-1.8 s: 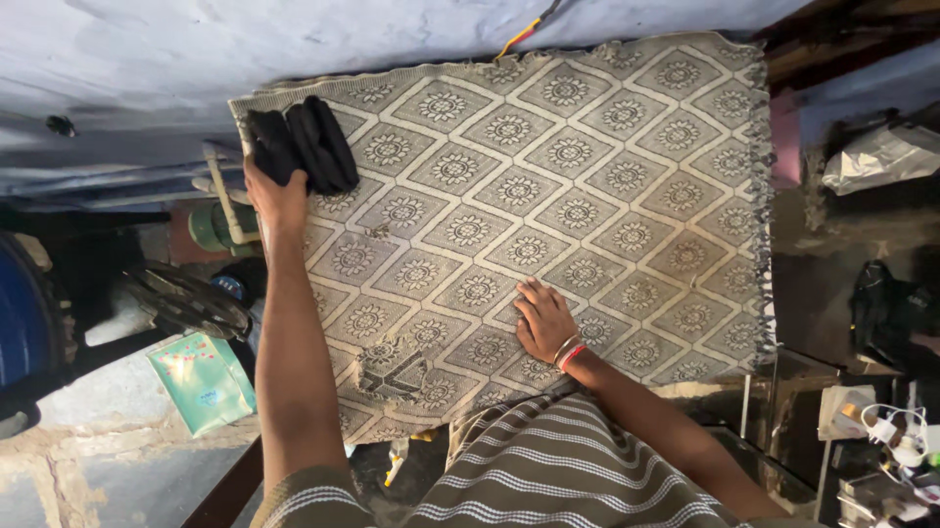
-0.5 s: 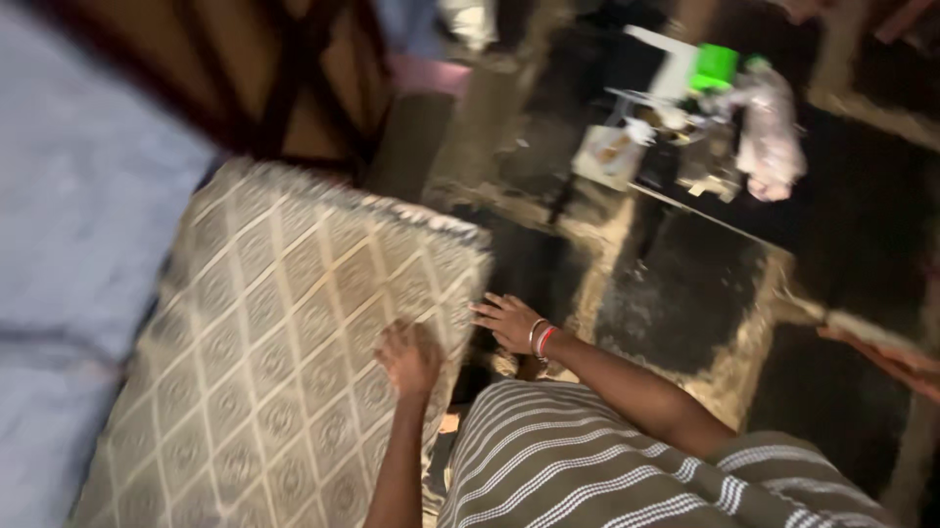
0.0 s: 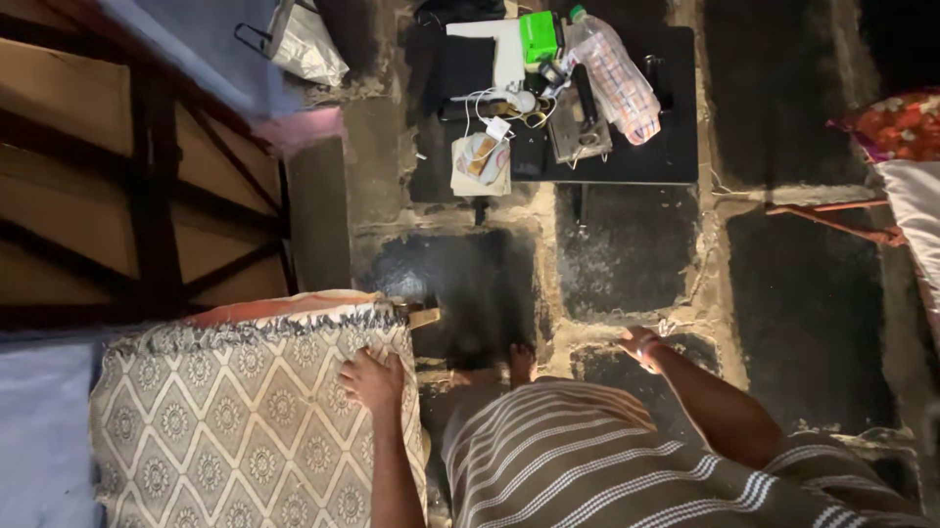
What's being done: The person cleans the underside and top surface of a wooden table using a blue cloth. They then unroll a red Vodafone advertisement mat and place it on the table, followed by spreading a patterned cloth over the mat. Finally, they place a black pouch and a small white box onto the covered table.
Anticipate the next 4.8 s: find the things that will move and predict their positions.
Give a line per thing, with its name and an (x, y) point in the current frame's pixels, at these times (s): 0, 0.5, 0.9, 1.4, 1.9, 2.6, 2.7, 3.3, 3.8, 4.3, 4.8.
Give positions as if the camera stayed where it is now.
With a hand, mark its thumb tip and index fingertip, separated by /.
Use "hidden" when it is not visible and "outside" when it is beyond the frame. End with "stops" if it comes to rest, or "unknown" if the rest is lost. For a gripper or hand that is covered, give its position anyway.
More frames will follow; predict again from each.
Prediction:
black folded cloth: (464, 69) (464, 69) (464, 69) (464, 69) (463, 71) (213, 150) (10, 383) outside outside outside outside
left hand: (391, 355)/(364, 352) (403, 308)/(390, 302) (409, 279)/(408, 278) (437, 232)/(439, 231) (458, 186)/(461, 185) (387, 286)/(389, 278) (351, 346)/(357, 333) outside outside outside outside
right hand: (612, 341)/(621, 332) (555, 271)/(558, 271) (523, 125)/(520, 128) (497, 119)/(513, 117) (497, 118)/(515, 115) (308, 182)/(307, 171) (257, 288)/(232, 278) outside outside outside outside

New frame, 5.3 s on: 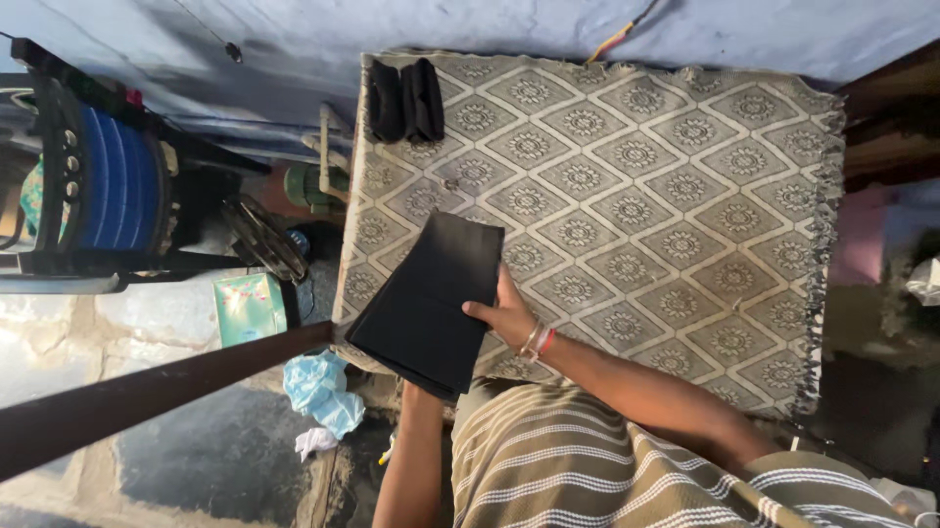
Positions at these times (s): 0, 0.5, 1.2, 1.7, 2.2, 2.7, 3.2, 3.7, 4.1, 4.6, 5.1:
black folded cloth: (441, 290) (402, 198) (374, 155) hidden hidden hidden hidden hidden hidden hidden hidden
black folded cloth: hidden (380, 366) (353, 244) (404, 191) (413, 186) stops
left hand: (405, 300)/(448, 279) (345, 358)/(393, 331) (310, 240)/(371, 209) (309, 233)/(362, 202) (409, 229)/(377, 195) (439, 214)/(420, 182) (426, 273)/(403, 244) (554, 305)/(545, 272) (679, 364)/(683, 332) (724, 373)/(734, 341) (773, 378)/(771, 364)
right hand: (464, 305)/(478, 254) (436, 205)/(444, 179) (451, 210)/(433, 235) (447, 165)/(448, 162) (455, 238)/(455, 220) (487, 295)/(484, 274) (530, 315)/(531, 295) (632, 378)/(646, 358) (696, 495)/(697, 491) (667, 505)/(663, 503) (804, 453)/(802, 448)

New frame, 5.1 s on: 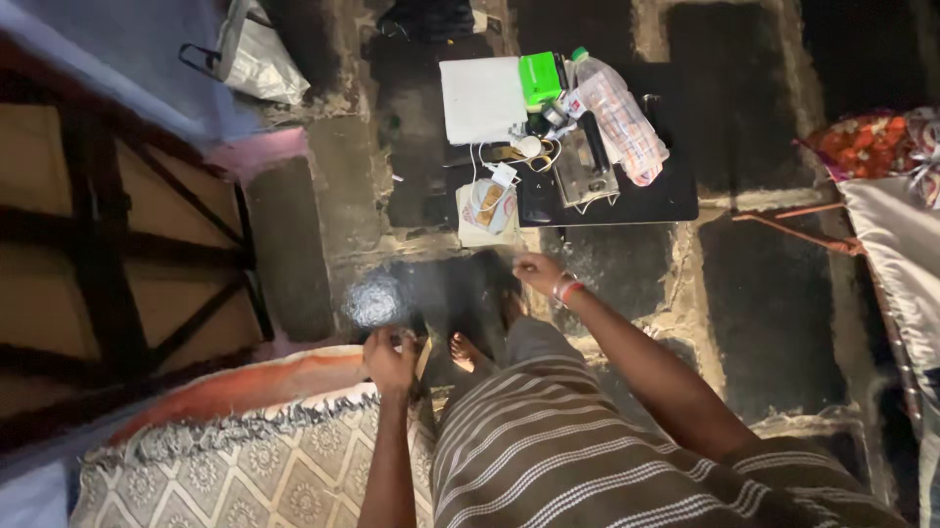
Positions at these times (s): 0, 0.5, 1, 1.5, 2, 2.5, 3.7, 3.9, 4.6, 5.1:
stack of white folded cloths: (483, 98) (483, 98) (483, 98) (493, 121) (475, 79) (417, 65) outside outside outside outside
left hand: (407, 336)/(396, 328) (446, 259)/(442, 253) (463, 249)/(457, 246) (461, 247)/(454, 244) (457, 248)/(451, 246) (440, 238)/(366, 206) outside outside outside outside
right hand: (509, 270)/(507, 263) (482, 215)/(481, 211) (492, 137)/(494, 127) (504, 138)/(503, 125) (477, 132)/(475, 121) (457, 178)/(442, 171) (256, 481)/(274, 486) outside/(257, 522) outside/(178, 514) outside

